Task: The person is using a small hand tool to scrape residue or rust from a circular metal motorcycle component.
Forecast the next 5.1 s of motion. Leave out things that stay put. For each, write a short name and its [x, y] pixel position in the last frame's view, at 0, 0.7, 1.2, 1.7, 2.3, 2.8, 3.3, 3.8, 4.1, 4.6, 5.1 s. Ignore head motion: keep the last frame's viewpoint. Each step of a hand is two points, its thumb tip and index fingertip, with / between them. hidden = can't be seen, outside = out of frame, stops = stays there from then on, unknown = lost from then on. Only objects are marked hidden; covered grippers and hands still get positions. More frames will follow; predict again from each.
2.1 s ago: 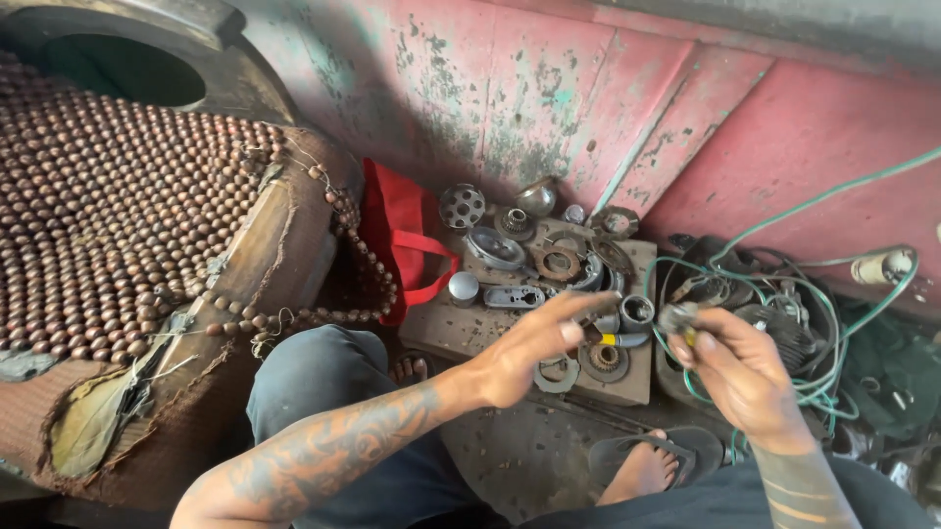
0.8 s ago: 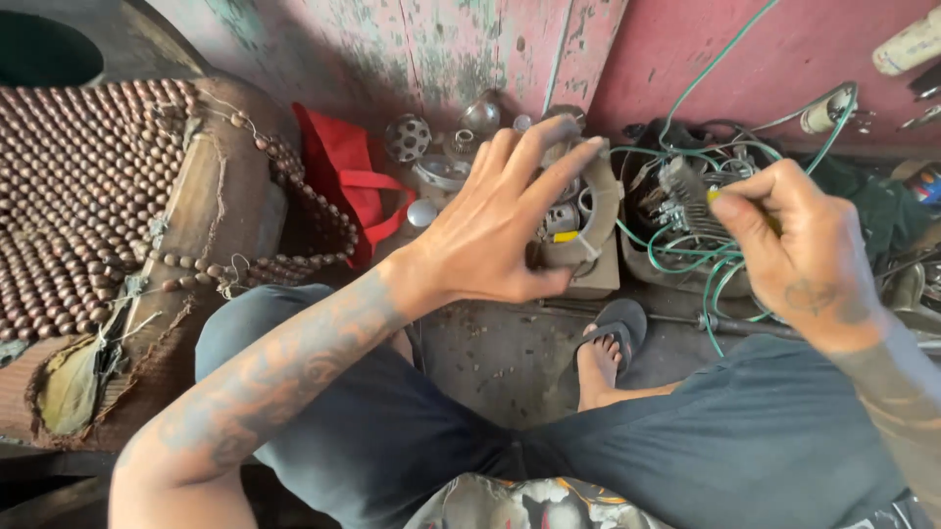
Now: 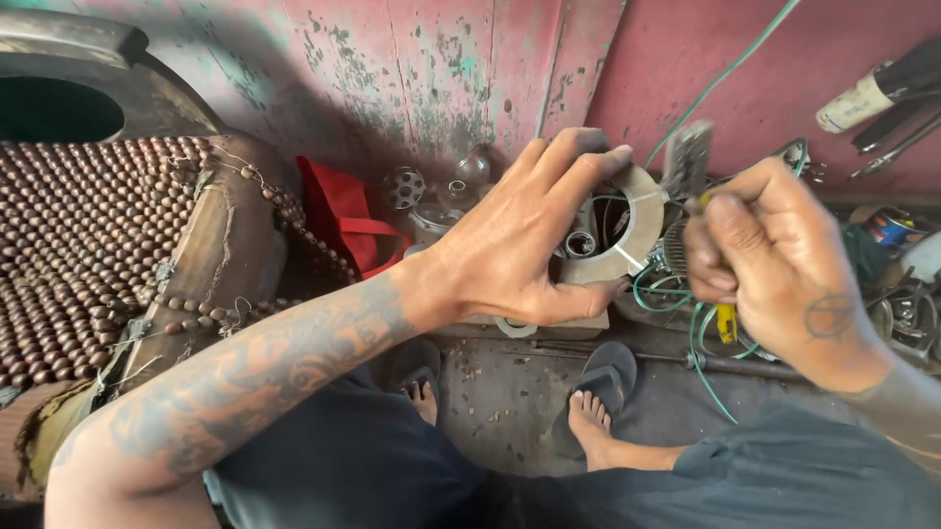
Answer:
ring-shaped metal clutch plate: [598, 220] [568, 150] [540, 130] [480, 50] [581, 174] [595, 164] [574, 149] [558, 165] [561, 156] [556, 183] [548, 174]
yellow-handled wire brush: [706, 213] [632, 139] [593, 136] [623, 192] [663, 170] [663, 172] [687, 152] [670, 153] [698, 146] [656, 151] [679, 126]
left hand: [610, 289]/[628, 154] [584, 190]/[584, 97] [562, 150]/[550, 93] [499, 67]/[479, 32] [595, 218]/[595, 143] [609, 207]/[602, 132] [579, 204]/[580, 110] [557, 225]/[571, 133] [571, 199]/[574, 127] [551, 144]/[583, 191] [540, 130]/[585, 179]
right hand: [714, 206]/[716, 222] [638, 135]/[649, 149] [599, 126]/[608, 144] [620, 176]/[618, 183] [667, 151]/[660, 166] [672, 167]/[677, 180] [694, 150]/[698, 153] [671, 156]/[674, 148] [690, 146]/[686, 139] [646, 157]/[652, 154] [665, 132]/[667, 132]

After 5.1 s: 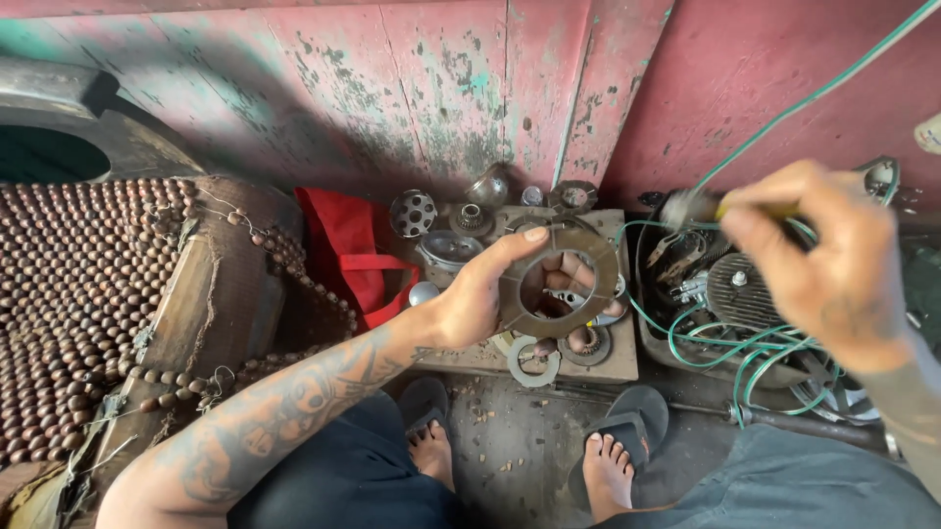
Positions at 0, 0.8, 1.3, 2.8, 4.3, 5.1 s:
ring-shaped metal clutch plate: [559, 279] [561, 275] [575, 288] [586, 294] [564, 340] [593, 344]
yellow-handled wire brush: [743, 210] [688, 262] [769, 169] [782, 233] [731, 304] [764, 260]
left hand: [548, 227]/[608, 280] [562, 331]/[564, 232] [582, 355]/[619, 229] [578, 358]/[604, 229] [562, 403]/[572, 281] [577, 413]/[590, 303]
right hand: [722, 217]/[725, 215] [669, 259]/[671, 251] [730, 172]/[746, 174] [727, 227]/[740, 229] [709, 298]/[708, 287] [740, 277]/[737, 267]

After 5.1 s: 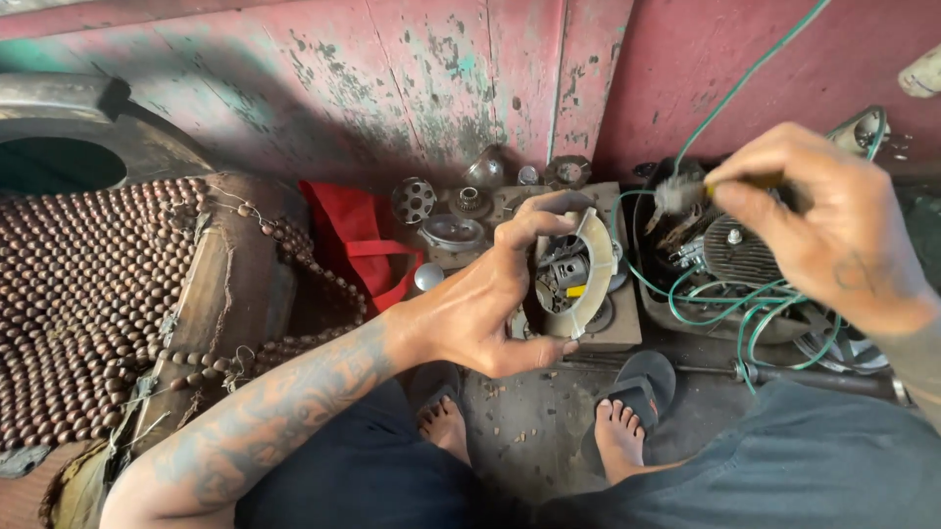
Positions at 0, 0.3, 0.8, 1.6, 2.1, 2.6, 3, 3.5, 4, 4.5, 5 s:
ring-shaped metal clutch plate: [573, 273] [582, 280] [563, 260] [553, 261] [543, 251] [555, 238] [558, 241] [558, 239] [570, 242] [570, 238] [569, 218]
yellow-handled wire brush: [728, 187] [690, 187] [654, 182] [670, 187] [650, 189] [594, 203] [607, 250] [620, 239] [622, 257] [617, 251] [622, 226]
left hand: [565, 342]/[565, 232] [576, 346]/[577, 225] [555, 312]/[565, 201] [535, 283]/[565, 198] [513, 252]/[563, 199] [538, 249]/[566, 161] [545, 252]/[565, 158] [548, 247]/[565, 156] [563, 254]/[577, 159] [573, 260]/[575, 162] [579, 256]/[575, 144]
right hand: [708, 205]/[705, 197] [683, 205]/[681, 192] [653, 194]/[649, 187] [647, 202]/[650, 191] [634, 186]/[637, 182] [592, 215]/[595, 216] [587, 230]/[599, 249] [593, 223]/[607, 240] [602, 235]/[612, 253] [603, 226]/[613, 239] [608, 200]/[617, 219]

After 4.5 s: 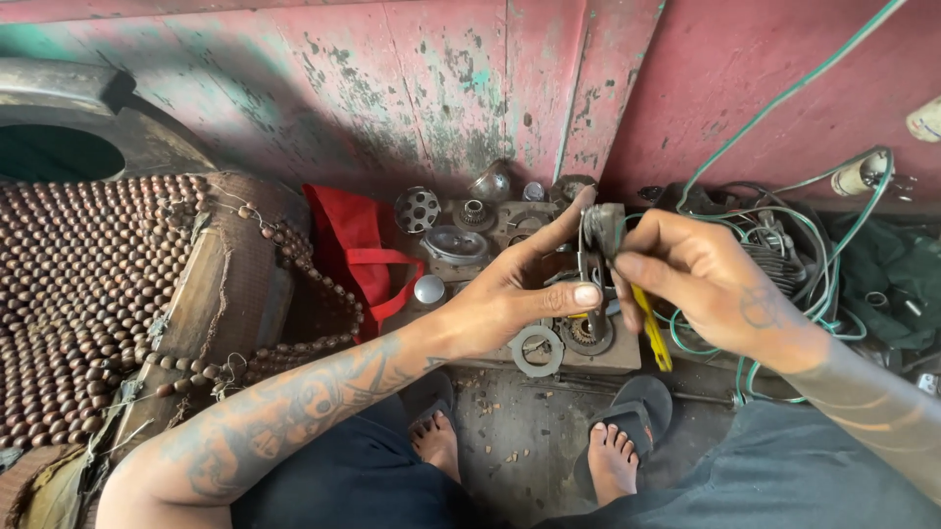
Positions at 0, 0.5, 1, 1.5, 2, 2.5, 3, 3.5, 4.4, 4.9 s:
yellow-handled wire brush: [634, 285] [640, 259] [637, 266] [631, 270] [647, 252] [632, 275] [645, 253] [637, 263] [642, 265] [633, 271]
left hand: [592, 296]/[595, 192] [601, 294]/[598, 175] [601, 306]/[596, 169] [604, 314]/[585, 166] [609, 340]/[596, 170] [596, 309]/[609, 197] [597, 309]/[592, 166] [586, 273]/[586, 168] [581, 273]/[583, 173] [580, 289]/[593, 180]
right hand: [621, 259]/[630, 273] [626, 232]/[635, 252] [625, 241]/[633, 257] [617, 240]/[626, 256] [632, 220]/[638, 235] [613, 250]/[617, 252] [623, 224]/[631, 229] [611, 233]/[619, 236] [610, 241]/[619, 248] [602, 254]/[612, 255]

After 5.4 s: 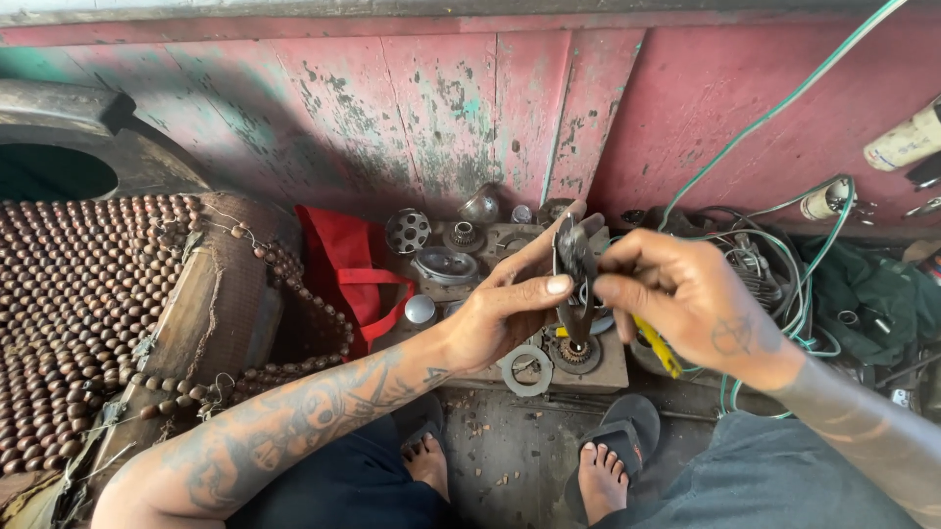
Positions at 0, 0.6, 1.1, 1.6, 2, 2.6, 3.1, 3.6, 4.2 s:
left hand: [567, 285]/[586, 207] [579, 301]/[606, 225] [575, 307]/[600, 226] [579, 308]/[610, 236] [574, 310]/[602, 228] [568, 305]/[595, 226] [578, 304]/[595, 223] [574, 297]/[598, 228] [578, 293]/[575, 203]
right hand: [598, 281]/[601, 284] [607, 280]/[604, 276] [601, 286]/[605, 283] [604, 280]/[611, 276] [600, 308]/[607, 306] [593, 296]/[610, 299] [594, 281]/[610, 287] [592, 265]/[613, 275] [586, 279]/[613, 289]

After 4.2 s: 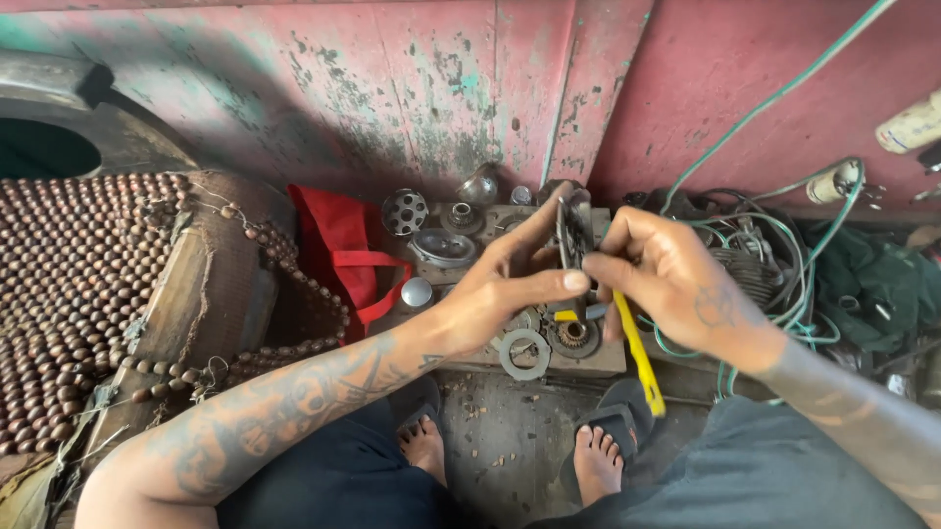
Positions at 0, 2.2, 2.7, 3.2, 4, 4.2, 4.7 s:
ring-shaped metal clutch plate: [570, 262] [501, 293] [498, 306] [488, 299] [479, 281] [480, 286] [477, 292]
yellow-handled wire brush: [617, 300] hidden [618, 330] [575, 299] [550, 301] [542, 312] [533, 319]
left hand: [575, 279]/[573, 184] [468, 287]/[468, 279] [453, 294]/[495, 286] [468, 295]/[483, 296] [444, 269]/[463, 288] [441, 274]/[473, 277] [439, 278]/[477, 257]

